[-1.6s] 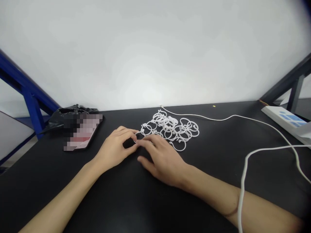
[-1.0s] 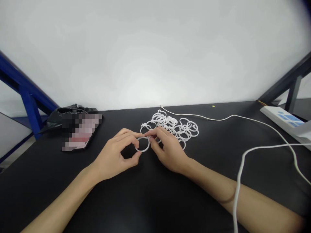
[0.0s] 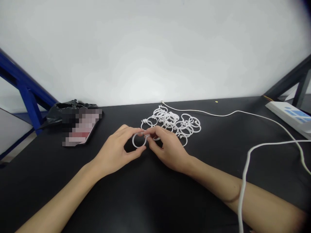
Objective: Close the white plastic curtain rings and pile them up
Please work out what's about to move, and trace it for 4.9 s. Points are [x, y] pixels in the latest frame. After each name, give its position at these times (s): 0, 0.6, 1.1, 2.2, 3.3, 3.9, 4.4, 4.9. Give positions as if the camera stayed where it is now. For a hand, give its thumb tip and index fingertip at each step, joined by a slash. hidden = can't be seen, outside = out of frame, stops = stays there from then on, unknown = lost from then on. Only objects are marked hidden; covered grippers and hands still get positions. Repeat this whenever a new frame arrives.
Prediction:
white plastic curtain ring: [139, 140] [139, 141] [139, 141] [113, 126] stops
white plastic curtain ring: hidden hidden hidden [148, 132] [138, 146] [138, 147] [140, 139] [121, 130]
left hand: [143, 145]/[143, 132] [143, 146]/[144, 133] [142, 146]/[144, 133] [138, 134]/[139, 132] [138, 137]/[139, 137] [139, 137]/[140, 138] [143, 143]/[144, 129] [126, 131]/[122, 121]
right hand: [149, 139]/[143, 136] [149, 139]/[145, 139] [148, 140]/[144, 140] [150, 137]/[150, 139] [147, 143]/[140, 137] [147, 144]/[141, 142] [151, 136]/[145, 136] [154, 138]/[158, 135]

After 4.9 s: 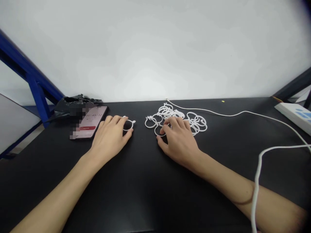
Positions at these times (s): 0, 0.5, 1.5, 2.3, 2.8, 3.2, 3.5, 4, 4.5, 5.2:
white plastic curtain ring: [127, 126] [118, 122] stops
white plastic curtain ring: [161, 130] [154, 131] [148, 136] [147, 133] [114, 117] stops
white plastic curtain ring: [151, 123] [151, 123] [151, 123] [151, 123] [153, 127] [145, 137] [145, 143] [146, 139] stops
left hand: [131, 128]/[128, 117] [130, 123]/[127, 114] [152, 144]/[147, 146] [149, 139]/[148, 139] [119, 118]/[118, 116] [143, 133]/[142, 136] [143, 135]/[142, 139] [145, 131]/[146, 132] [152, 142]/[153, 131] [151, 142]/[152, 132]
right hand: [159, 135]/[163, 133] [155, 136]/[155, 137] [155, 136]/[152, 133] [156, 133]/[153, 129] [155, 137]/[151, 135] [147, 151]/[142, 149] [155, 139]/[147, 135] [154, 137]/[150, 134] [155, 137]/[151, 133] [154, 136]/[150, 130]

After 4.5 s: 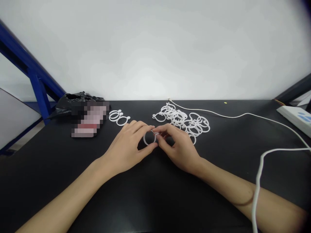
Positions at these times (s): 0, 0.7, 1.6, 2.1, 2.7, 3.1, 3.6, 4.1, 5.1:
white plastic curtain ring: [150, 138] [148, 137] [112, 115] stops
white plastic curtain ring: [160, 117] [160, 117] [147, 128] [146, 140] [151, 136] [149, 137] [130, 118] [125, 120] [125, 120]
white plastic curtain ring: hidden hidden hidden hidden hidden hidden [173, 128] [164, 128] [145, 142]
left hand: [154, 141]/[155, 131] [153, 141]/[155, 131] [148, 131]/[149, 130] [147, 129]/[151, 134] [156, 141]/[154, 127] [153, 140]/[153, 130] [135, 121]/[132, 108] [150, 134]/[151, 129] [147, 132]/[150, 133]
right hand: [158, 137]/[154, 133] [157, 136]/[153, 130] [151, 145]/[145, 139] [159, 140]/[151, 136] [159, 136]/[156, 133] [159, 137]/[156, 137] [165, 129]/[168, 121] [162, 131]/[164, 132] [155, 142]/[150, 138]

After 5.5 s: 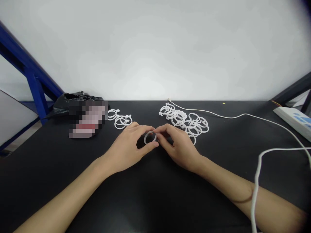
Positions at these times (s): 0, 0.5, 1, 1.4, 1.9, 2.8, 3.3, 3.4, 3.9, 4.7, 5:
white plastic curtain ring: [150, 138] [147, 136] [127, 125] [128, 124] [129, 124] [129, 124] hidden hidden hidden hidden hidden
white plastic curtain ring: hidden hidden hidden [153, 129] [152, 133] [153, 137] [133, 120] [130, 119] hidden hidden hidden
white plastic curtain ring: hidden hidden hidden hidden hidden hidden hidden hidden [155, 130] [155, 134] [154, 138]
left hand: [156, 142]/[155, 131] [153, 138]/[152, 129] [138, 124]/[138, 120] [142, 127]/[152, 121] [154, 142]/[153, 144] [154, 143]/[152, 144] [136, 123]/[136, 122] [132, 121]/[132, 117] [148, 136]/[152, 134] [153, 141]/[155, 142] [155, 145]/[156, 146]
right hand: [158, 135]/[154, 134] [157, 132]/[155, 125] [168, 115]/[167, 114] [162, 127]/[157, 132] [162, 138]/[155, 130] [160, 135]/[157, 136] [174, 122]/[179, 118] [177, 122]/[180, 120] [160, 138]/[154, 137] [163, 135]/[157, 130] [162, 138]/[157, 135]

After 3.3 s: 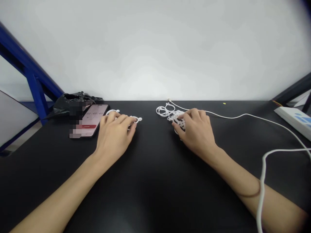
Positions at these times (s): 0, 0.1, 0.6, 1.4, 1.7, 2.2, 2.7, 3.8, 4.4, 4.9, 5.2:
white plastic curtain ring: hidden hidden [155, 131] [155, 135] [154, 139] [153, 139] [132, 116] hidden hidden hidden hidden
white plastic curtain ring: hidden hidden hidden hidden hidden hidden hidden [155, 136] [155, 135] [124, 118] hidden
left hand: [136, 123]/[136, 122] [132, 121]/[132, 117] [148, 136]/[152, 135] [154, 141]/[155, 143] [156, 146]/[156, 147] [155, 145]/[155, 147] [134, 122]/[134, 116] [155, 144]/[153, 145] [155, 142]/[156, 142] [130, 120]/[128, 116] [147, 132]/[147, 129]
right hand: [175, 123]/[179, 118] [177, 122]/[180, 121] [160, 138]/[155, 137] [163, 136]/[157, 131] [163, 138]/[157, 136] [161, 137]/[156, 137] [181, 117]/[182, 114] [163, 138]/[157, 129] [164, 134]/[160, 135] [178, 119]/[182, 114] [181, 118]/[183, 120]

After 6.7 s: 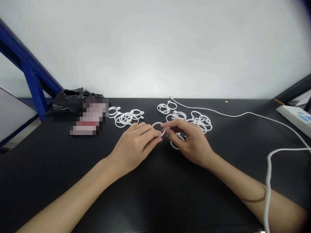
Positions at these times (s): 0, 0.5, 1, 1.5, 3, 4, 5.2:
white plastic curtain ring: [158, 129] [158, 130] [121, 106] [109, 123] stops
white plastic curtain ring: [177, 142] [177, 142] [177, 142] [164, 136] [131, 108] [114, 113] [114, 113]
white plastic curtain ring: hidden hidden hidden [170, 119] [171, 119] [167, 121] [153, 129]
white plastic curtain ring: hidden hidden hidden hidden hidden [171, 121] [161, 130]
left hand: [160, 138]/[160, 137] [158, 138]/[160, 137] [125, 111]/[125, 111] [151, 132]/[154, 130] [134, 114]/[134, 115] [154, 135]/[158, 131] [152, 134]/[153, 135]
right hand: [168, 131]/[162, 128] [168, 132]/[163, 131] [180, 132]/[173, 129] [170, 131]/[171, 132] [175, 121]/[172, 114] [169, 126]/[169, 126] [163, 131]/[164, 132]

